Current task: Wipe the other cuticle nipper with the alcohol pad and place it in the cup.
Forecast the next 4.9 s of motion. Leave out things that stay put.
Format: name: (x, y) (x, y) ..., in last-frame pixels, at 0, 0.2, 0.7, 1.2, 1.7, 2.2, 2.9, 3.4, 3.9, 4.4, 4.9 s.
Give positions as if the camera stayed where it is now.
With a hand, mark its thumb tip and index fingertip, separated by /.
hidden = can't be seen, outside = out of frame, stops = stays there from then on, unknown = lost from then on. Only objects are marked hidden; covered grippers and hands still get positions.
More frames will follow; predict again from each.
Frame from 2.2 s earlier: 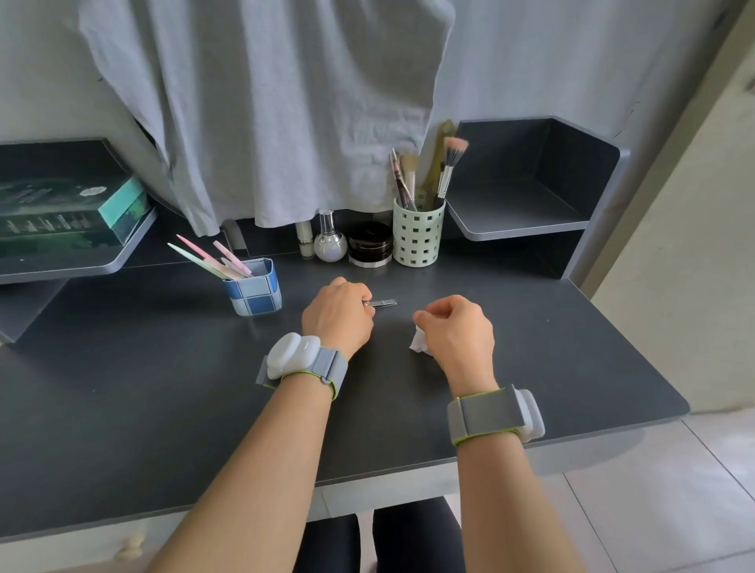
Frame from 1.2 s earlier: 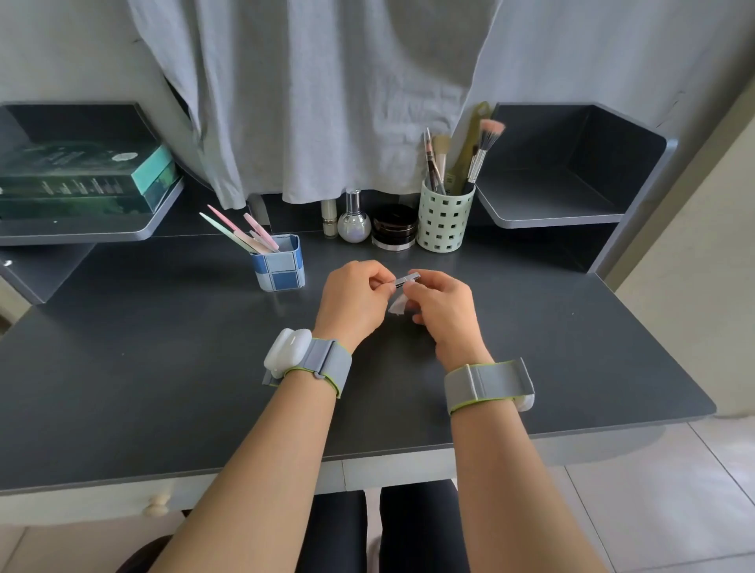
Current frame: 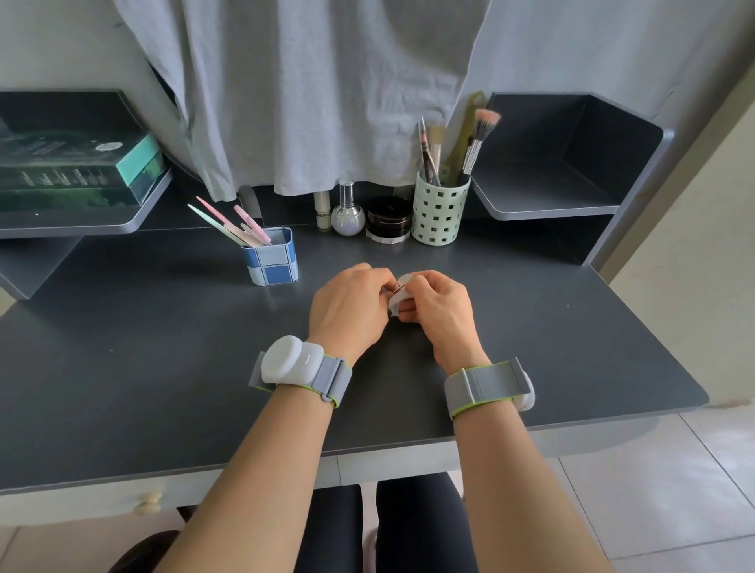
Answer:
silver metal nail nipper: (393, 289) (394, 288) (397, 284) (394, 282) (379, 276) (371, 279) (365, 280) (357, 281) (358, 277) (353, 271) (347, 266)
white alcohol pad: (398, 298) (394, 296) (397, 296) (399, 296) (396, 291) (400, 283) (398, 282) (395, 286) (348, 248) (332, 258) (356, 262)
left hand: (388, 281)/(395, 277) (378, 288)/(390, 280) (382, 283)/(383, 287) (390, 286)/(383, 286) (375, 284)/(377, 283) (363, 284)/(370, 275) (374, 293)/(376, 278) (373, 291)/(374, 284) (371, 288)/(374, 287) (361, 279)/(372, 279) (365, 283)/(369, 278)
right hand: (417, 288)/(400, 286) (414, 287)/(397, 289) (410, 288)/(397, 287) (410, 289)/(398, 287) (409, 284)/(401, 286) (415, 283)/(407, 283) (412, 282)/(410, 288) (410, 281)/(409, 283) (369, 238)/(369, 228) (355, 259)/(344, 254) (379, 269)/(361, 262)

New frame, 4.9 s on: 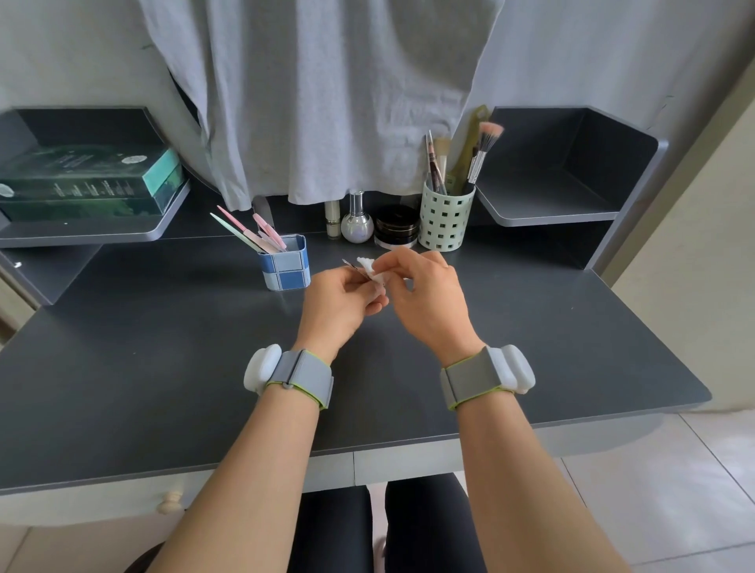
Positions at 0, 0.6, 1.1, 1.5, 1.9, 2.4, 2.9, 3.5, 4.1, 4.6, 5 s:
silver metal nail nipper: (360, 271) (360, 268) (376, 279) (385, 277) (388, 279) (390, 281) (394, 278) (393, 277) (387, 274) (383, 271) (389, 264)
white alcohol pad: (369, 267) (376, 270) (403, 273) (418, 266) (412, 269) (405, 272) (424, 289) (421, 270) (362, 260) (390, 259) (417, 259)
left hand: (377, 287)/(381, 282) (375, 283)/(378, 278) (367, 284)/(372, 279) (372, 283)/(378, 279) (365, 292)/(376, 302) (380, 285)/(384, 281) (378, 285)/(381, 278) (376, 281)/(379, 274) (375, 281)/(382, 277) (371, 275)/(373, 267) (369, 268)/(373, 258)
right hand: (391, 274)/(374, 267) (398, 273)/(383, 273) (427, 275)/(410, 275) (434, 250)/(425, 252) (355, 252)/(361, 250) (411, 241)/(408, 250) (422, 264)/(423, 274) (427, 250)/(424, 258) (386, 268)/(369, 267) (408, 265)/(395, 263) (443, 263)/(427, 260)

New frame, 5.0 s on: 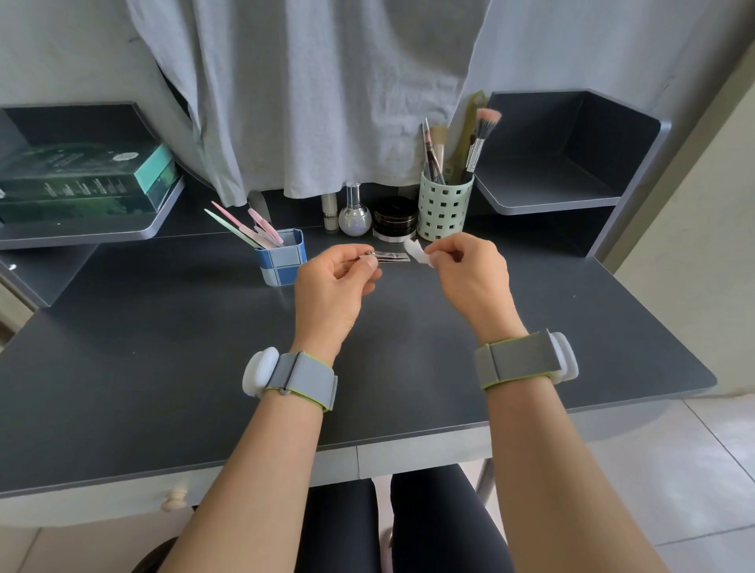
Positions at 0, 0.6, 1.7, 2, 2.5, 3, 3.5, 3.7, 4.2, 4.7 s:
silver metal nail nipper: (388, 256) (393, 251) (384, 252) (385, 256) (384, 255) (368, 257) (356, 258) (356, 250) (366, 255) (364, 252)
white alcohol pad: (416, 250) (383, 271) (402, 262) (415, 258) (410, 253) (384, 270) (372, 284) (376, 268) (374, 251) (370, 261)
left hand: (367, 260)/(372, 251) (372, 253)/(374, 243) (363, 258)/(364, 249) (364, 258)/(366, 250) (362, 256)/(366, 248) (347, 253)/(353, 242) (352, 254)/(343, 233) (356, 257)/(347, 233) (366, 262)/(357, 231) (372, 265)/(361, 251)
right hand: (443, 254)/(426, 251) (400, 279)/(392, 272) (409, 272)/(399, 260) (426, 272)/(416, 256) (436, 263)/(411, 243) (407, 262)/(384, 259) (390, 273)/(371, 273) (400, 261)/(381, 257) (389, 243)/(368, 233) (374, 257)/(368, 244)

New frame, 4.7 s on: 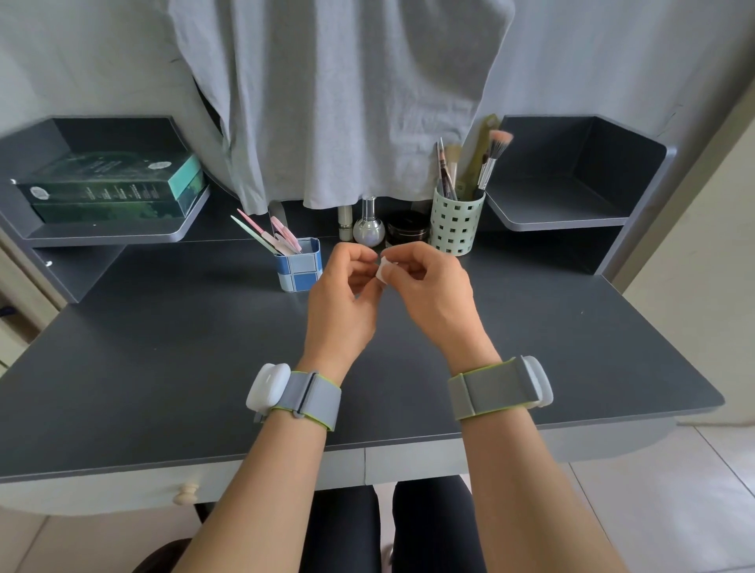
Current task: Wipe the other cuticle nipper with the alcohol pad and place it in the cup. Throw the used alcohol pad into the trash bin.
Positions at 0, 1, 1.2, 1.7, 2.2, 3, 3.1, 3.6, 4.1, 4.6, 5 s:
silver metal nail nipper: (379, 261) (373, 266) (357, 257) (331, 225) (316, 203) hidden hidden hidden hidden hidden hidden
white alcohol pad: (385, 269) (387, 254) (383, 249) (354, 241) (327, 214) (331, 228) (331, 230) (330, 232) (311, 238) (309, 248) (327, 270)
left hand: (386, 274)/(376, 260) (369, 274)/(366, 240) (353, 268)/(364, 238) (328, 234)/(336, 218) (311, 207)/(319, 196) (310, 232)/(314, 242) (308, 233)/(314, 245) (304, 221)/(317, 229) (273, 211)/(285, 216) (269, 232)/(282, 234) (257, 259)/(255, 252)
right hand: (388, 266)/(383, 254) (390, 248)/(384, 250) (388, 242)/(382, 246) (359, 233)/(354, 235) (333, 206)/(327, 207) (337, 220)/(330, 221) (337, 221)/(330, 223) (337, 224)/(330, 225) (319, 232)/(311, 231) (315, 247)/(309, 245) (333, 263)/(327, 263)

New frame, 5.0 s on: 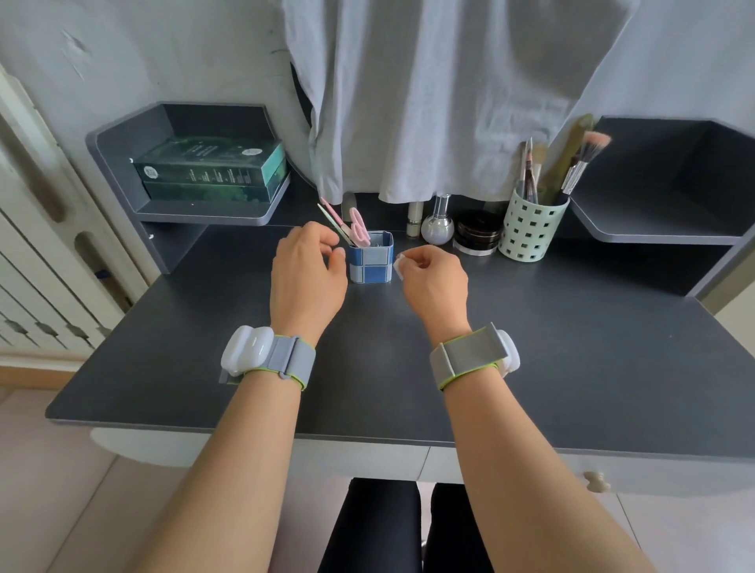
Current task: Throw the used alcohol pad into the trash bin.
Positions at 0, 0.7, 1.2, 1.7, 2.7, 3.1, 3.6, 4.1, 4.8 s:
white alcohol pad: (399, 265) (395, 269) (386, 255) (383, 237) (384, 237) (385, 238) (376, 240) (347, 277) (306, 345)
blue checkered cup: (370, 259) (373, 257) (375, 244) (370, 229) stops
left hand: (337, 249)/(335, 242) (353, 265)/(347, 262) (354, 252)/(352, 247) (350, 233)/(352, 230) (352, 233)/(352, 231) (347, 234)/(340, 230) (350, 238)/(344, 225) (341, 277)/(353, 261) (302, 342)/(313, 328)
right hand: (406, 259)/(399, 258) (403, 263)/(400, 251) (393, 249)/(386, 246) (388, 234)/(383, 239) (388, 231)/(389, 227) (394, 233)/(393, 225) (386, 236)/(380, 226) (347, 274)/(353, 273) (314, 325)/(315, 329)

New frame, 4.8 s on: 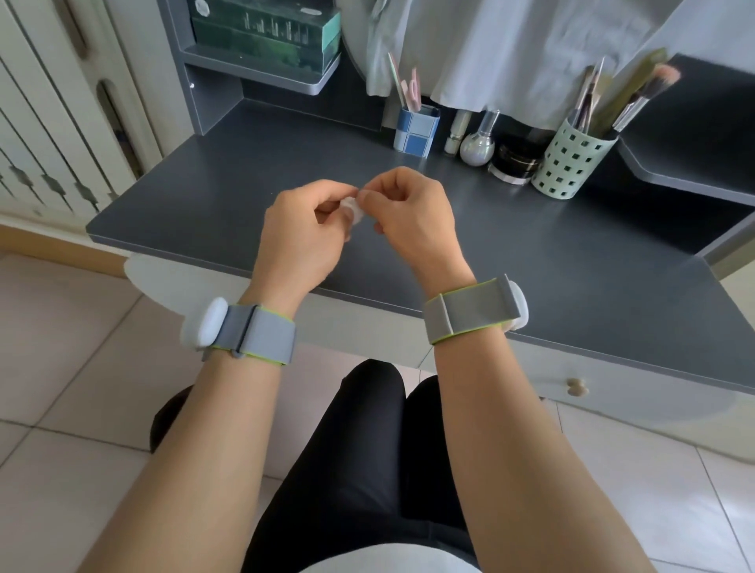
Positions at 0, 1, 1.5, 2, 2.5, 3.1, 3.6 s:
white alcohol pad: (350, 210) (243, 355) (233, 358) (220, 362) (208, 368) (206, 379) hidden
left hand: (349, 206)/(361, 195) (245, 354)/(248, 348) (230, 360)/(238, 352) (215, 365)/(225, 357) (199, 375)/(210, 366) (196, 384)/(204, 380) (192, 382)/(192, 371)
right hand: (361, 194)/(362, 196) (309, 213)/(312, 232) (248, 201)/(254, 218) (185, 217)/(195, 231) (150, 226)/(162, 241) (151, 229)/(163, 243) (151, 223)/(160, 237)

